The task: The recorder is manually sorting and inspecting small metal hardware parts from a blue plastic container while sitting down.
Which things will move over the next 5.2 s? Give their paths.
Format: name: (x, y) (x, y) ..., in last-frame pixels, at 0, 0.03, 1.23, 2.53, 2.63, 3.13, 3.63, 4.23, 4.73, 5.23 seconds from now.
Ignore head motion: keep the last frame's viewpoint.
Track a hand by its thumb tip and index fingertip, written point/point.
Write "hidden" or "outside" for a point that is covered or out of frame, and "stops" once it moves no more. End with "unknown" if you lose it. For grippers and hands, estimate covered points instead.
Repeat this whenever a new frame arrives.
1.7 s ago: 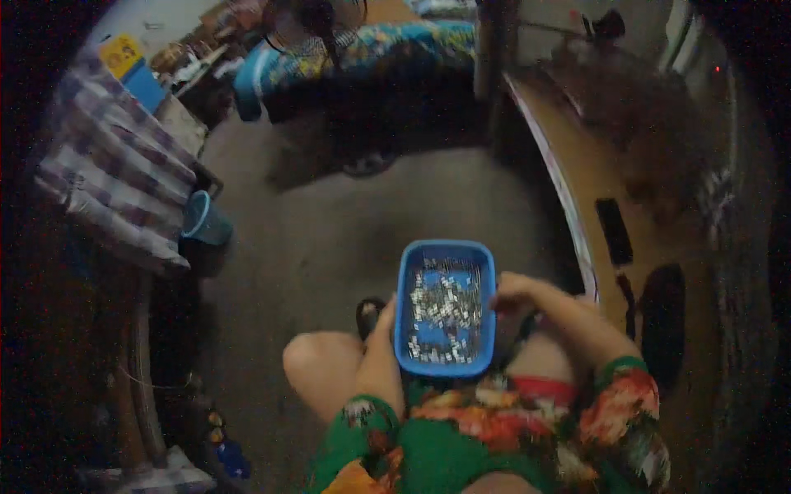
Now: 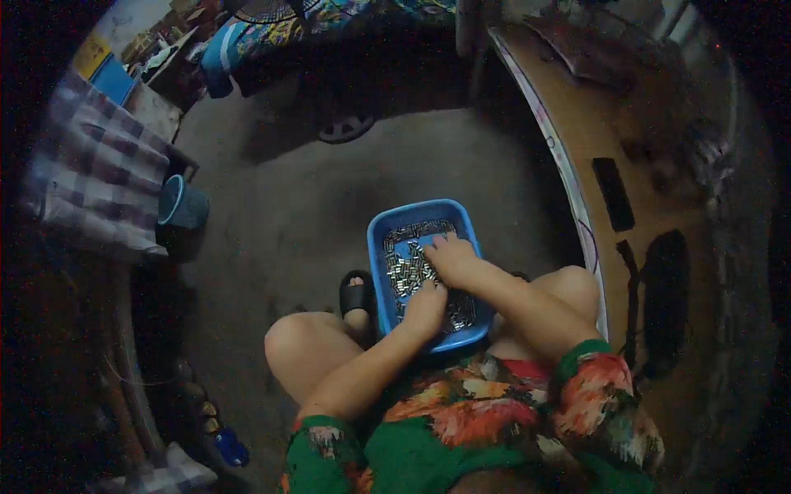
left hand: (438, 300)/(441, 293) (436, 301)/(439, 294) (405, 268)/(414, 267) (413, 260)/(432, 271) (412, 260)/(431, 270) (411, 259)/(434, 273) (407, 258)/(431, 278) (403, 260)/(424, 269) stops
right hand: (440, 260)/(432, 247) (435, 260)/(428, 249) (434, 260)/(425, 264) (430, 269)/(426, 266) (430, 267)/(426, 264) (431, 266)/(427, 262) (429, 267)/(424, 262) (441, 257)/(436, 250) (435, 258)/(429, 258) (435, 260)/(435, 261)

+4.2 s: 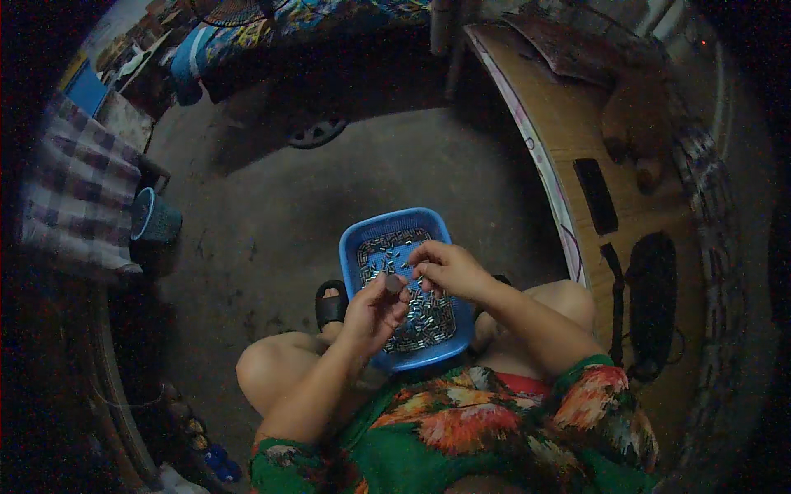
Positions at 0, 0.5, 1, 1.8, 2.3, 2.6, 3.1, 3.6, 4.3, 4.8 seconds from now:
left hand: (378, 273)/(401, 282) (383, 275)/(398, 280) (383, 275)/(401, 277) (386, 277)/(400, 281) (389, 278)/(401, 285) (392, 284)/(400, 291) (393, 284)/(400, 293) (393, 284)/(405, 291) (383, 275)/(401, 280) (387, 278)/(401, 279)
right hand: (418, 269)/(413, 262) (412, 270)/(405, 271) (412, 273)/(412, 273) (408, 282)/(406, 276) (407, 287)/(405, 281) (407, 292)/(406, 286) (405, 294)/(405, 289) (412, 287)/(414, 275) (417, 271)/(412, 270) (412, 277)/(409, 274)

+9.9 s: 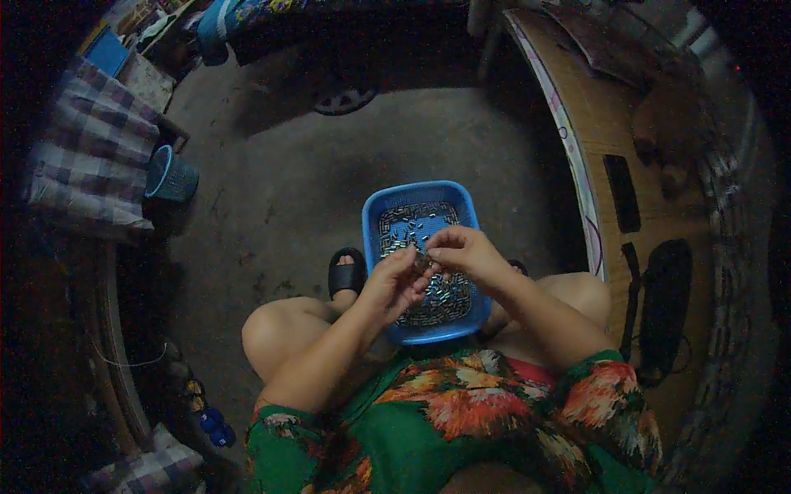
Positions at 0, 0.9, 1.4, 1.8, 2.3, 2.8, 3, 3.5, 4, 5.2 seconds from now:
left hand: (409, 250)/(419, 254) (411, 247)/(421, 258) (416, 251)/(422, 259) (412, 253)/(419, 261) (409, 245)/(419, 255) (410, 247)/(418, 256) (412, 249)/(417, 256) (407, 242)/(413, 249) (407, 241)/(412, 249) (406, 244)/(402, 243)
right hand: (433, 253)/(429, 249) (429, 260)/(427, 254) (427, 261)/(428, 258) (425, 260)/(426, 259) (428, 250)/(425, 254) (425, 257)/(428, 252) (426, 256)/(428, 252) (422, 248)/(424, 245) (431, 243)/(436, 243) (440, 294)/(431, 280)

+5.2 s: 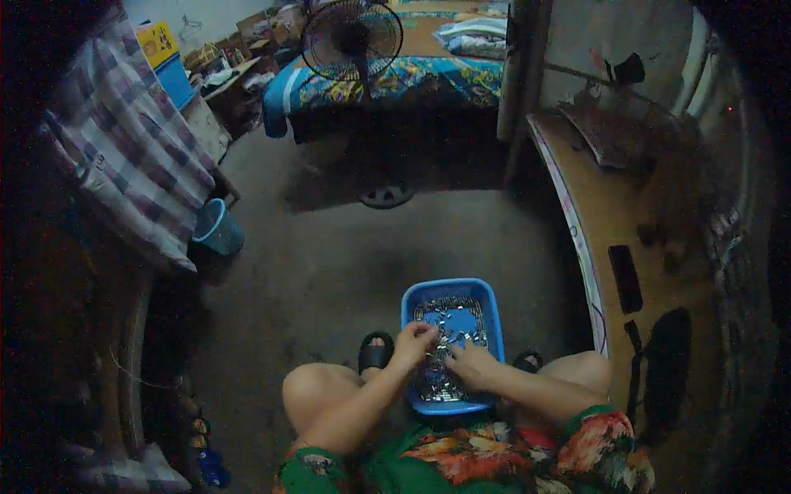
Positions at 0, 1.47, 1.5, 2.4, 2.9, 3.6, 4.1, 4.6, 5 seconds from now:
left hand: (438, 327)/(434, 327) (439, 328)/(442, 333) (439, 327)/(443, 333) (440, 323)/(449, 336) (439, 323)/(449, 337) (439, 321)/(447, 331) (438, 331)/(447, 338) stops
right hand: (463, 373)/(456, 361) (457, 332)/(454, 336) (458, 332)/(454, 336) (453, 332)/(452, 334) (453, 333)/(453, 334) stops

